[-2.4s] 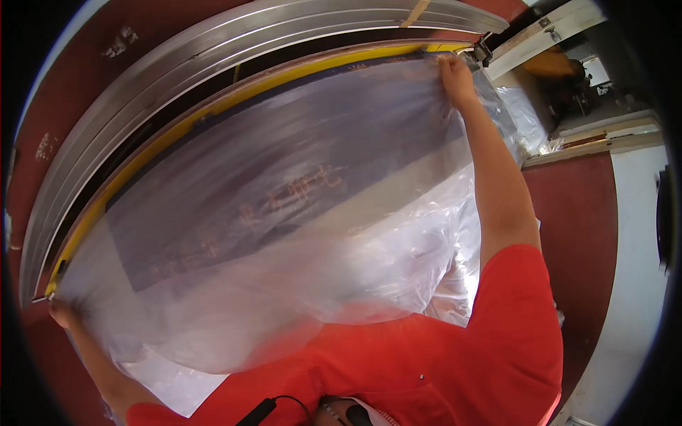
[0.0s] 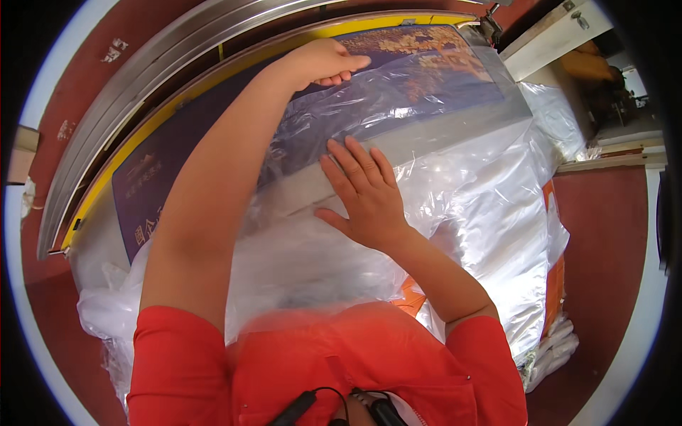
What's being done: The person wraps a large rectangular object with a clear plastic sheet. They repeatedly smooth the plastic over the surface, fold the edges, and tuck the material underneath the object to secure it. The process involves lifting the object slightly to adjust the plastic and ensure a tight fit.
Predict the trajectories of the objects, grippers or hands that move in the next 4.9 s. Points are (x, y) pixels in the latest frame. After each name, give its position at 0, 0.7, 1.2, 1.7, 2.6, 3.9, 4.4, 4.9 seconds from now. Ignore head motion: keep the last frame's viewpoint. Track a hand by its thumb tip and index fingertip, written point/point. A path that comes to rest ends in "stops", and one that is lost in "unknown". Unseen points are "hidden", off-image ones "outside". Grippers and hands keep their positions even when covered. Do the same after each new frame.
clear plastic sheet: (309, 208) (316, 222) (248, 240) (280, 184) (218, 250) (208, 305) (231, 288) (243, 252)
left hand: (359, 67)/(346, 75) (350, 83)/(348, 83) (97, 342)/(95, 339) (82, 239)/(77, 237) (87, 257)/(85, 257) (85, 253)/(85, 253) (85, 248)/(84, 249) (86, 258)/(87, 261)
right hand: (327, 211)/(331, 161) (318, 166)/(327, 114) (277, 192)/(276, 173) (533, 64)/outside (465, 88)/(478, 74) (576, 117)/(566, 116) (596, 138)/(594, 137) (464, 131)/(466, 104)

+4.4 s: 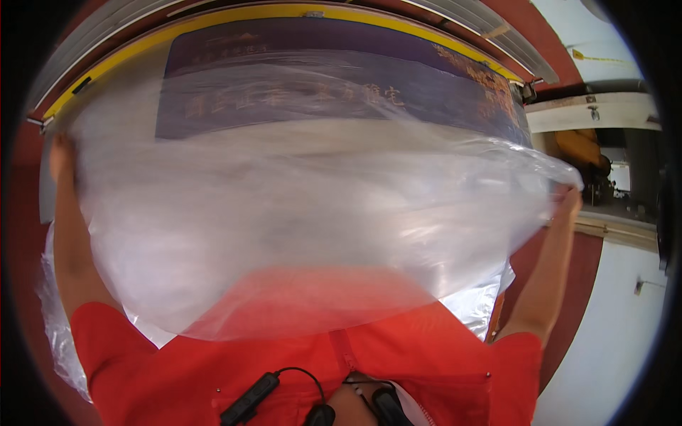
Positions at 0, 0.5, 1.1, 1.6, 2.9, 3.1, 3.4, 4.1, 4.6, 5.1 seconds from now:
clear plastic sheet: (304, 197) (301, 173) (287, 174) (284, 147) (278, 124) (245, 155) (296, 145) (243, 194) (278, 189) (335, 155)
left hand: (63, 134)/(59, 137) (59, 146)/(57, 153) (30, 197)/(32, 187) (36, 156)/(37, 155) (58, 95)/(62, 94) (33, 161)/(33, 159) (286, 17)/(280, 11) (81, 131)/(77, 140) (87, 117)/(81, 123) (99, 111)/(94, 118)
right hand: (570, 183)/(568, 183) (492, 145)/(497, 129) (438, 78)/(444, 71) (459, 70)/(459, 74) (443, 38)/(443, 45) (400, 39)/(399, 42) (405, 44)/(402, 46) (374, 129)/(378, 89) (426, 226)/(424, 216) (554, 108)/(562, 103)

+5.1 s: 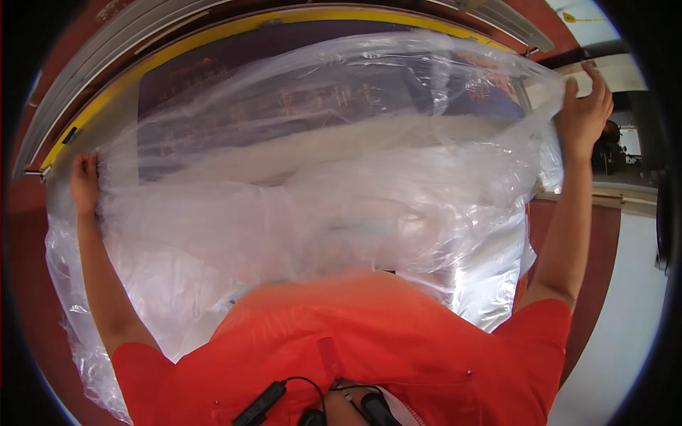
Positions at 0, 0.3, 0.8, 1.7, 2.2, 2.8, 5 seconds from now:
clear plastic sheet: (309, 176) (282, 173) (261, 196) (249, 165) (250, 154) (250, 152) (331, 198)
left hand: (92, 153)/(89, 161) (90, 161)/(87, 169) (87, 192)/(86, 201) (76, 121)/(81, 127) (84, 110)/(85, 119) (81, 108)/(88, 106) (90, 121)/(85, 124)
right hand: (561, 85)/(569, 78) (429, 94)/(431, 63) (373, 93)/(386, 63) (400, 18)/(408, 24) (411, 12)/(413, 21) (397, 10)/(398, 19) (632, 173)/(636, 150)

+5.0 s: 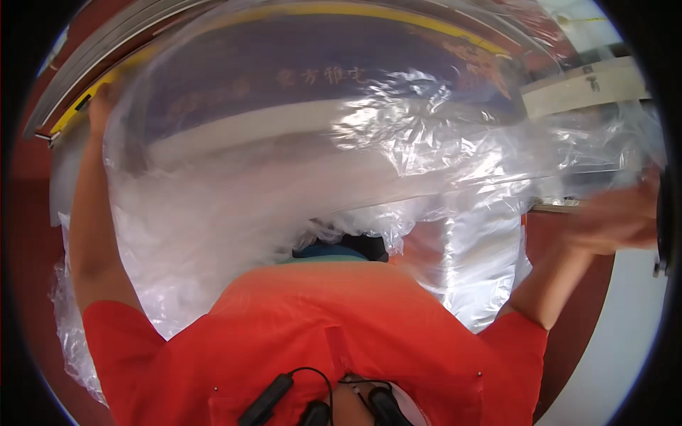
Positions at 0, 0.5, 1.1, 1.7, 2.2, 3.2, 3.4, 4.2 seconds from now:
clear plastic sheet: (320, 154) (288, 137) (231, 171) (192, 195) (175, 197) (293, 164) (281, 168) (294, 148)
left hand: (108, 87)/(103, 90) (65, 177)/(62, 183) (75, 154)/(72, 151) (74, 144)/(75, 150) (76, 140)/(75, 145) (74, 146)/(72, 155) (70, 152)/(68, 161) (72, 146)/(70, 155)
right hand: (625, 153)/(627, 133) (514, 120)/(520, 114) (469, 73)/(478, 57) (134, 259)/(143, 239) (526, 136)/(445, 87) (513, 147)/(520, 141) (454, 99)/(459, 82) (601, 129)/(604, 127)

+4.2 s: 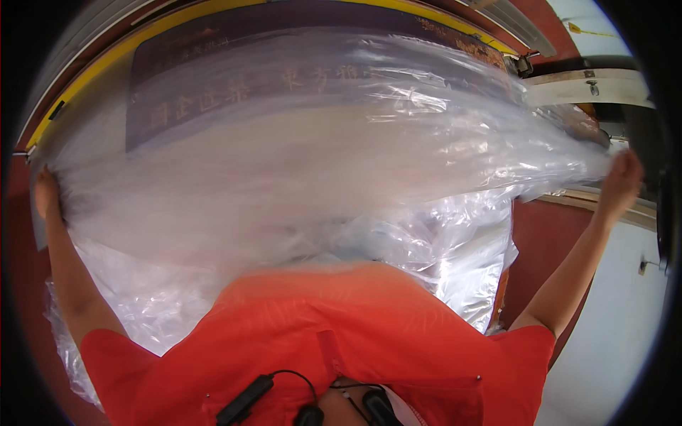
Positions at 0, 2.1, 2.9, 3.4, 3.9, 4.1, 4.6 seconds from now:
clear plastic sheet: (304, 170) (263, 191) (301, 161) (263, 168) (251, 189) (243, 192) (240, 153)
left hand: (46, 165)/(45, 174) (43, 177)/(44, 185) (44, 170)/(44, 177) (45, 177)/(46, 186) (30, 213)/(33, 200) unknown
right hand: (606, 153)/(608, 150) (441, 105)/(450, 95) (610, 100)/(625, 85) (410, 115)/(429, 78) (383, 87)/(397, 61) (397, 50)/(407, 42) (431, 35)/(434, 43)

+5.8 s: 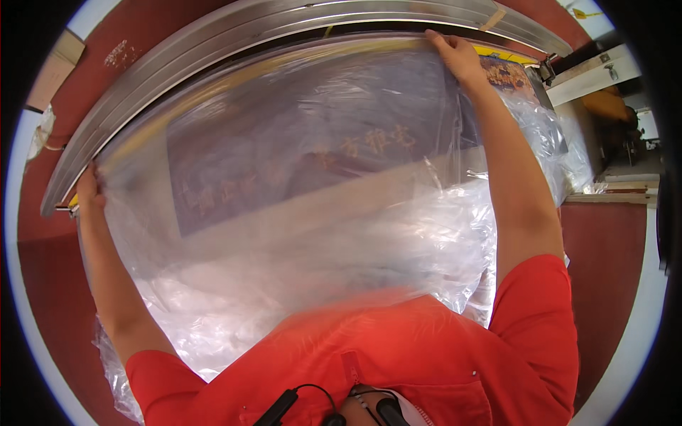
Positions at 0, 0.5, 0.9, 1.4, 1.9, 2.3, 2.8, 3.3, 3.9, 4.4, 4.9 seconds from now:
clear plastic sheet: (288, 192) (305, 217) (356, 217) (303, 230) (301, 249) (298, 261) (287, 234) (294, 177) (297, 183) (282, 191) (286, 227)
left hand: (93, 162)/(97, 163) (190, 104)/(188, 104) (231, 149)/(223, 157) (112, 219)/(110, 225) (110, 240)/(111, 247) (106, 260)/(108, 264) (74, 246)/(79, 240) (101, 153)/(99, 166) (91, 171)/(95, 177) (74, 173)/(79, 168) (75, 283)/(77, 269)
right hand: (430, 37)/(437, 44) (384, 62)/(386, 69) (403, 100)/(410, 86) (406, 158)/(426, 112) (439, 162)/(461, 132) (464, 136)/(475, 124) (466, 91)/(463, 101) (448, 37)/(446, 48) (464, 41)/(457, 46) (437, 36)/(437, 43) (501, 30)/(495, 32)

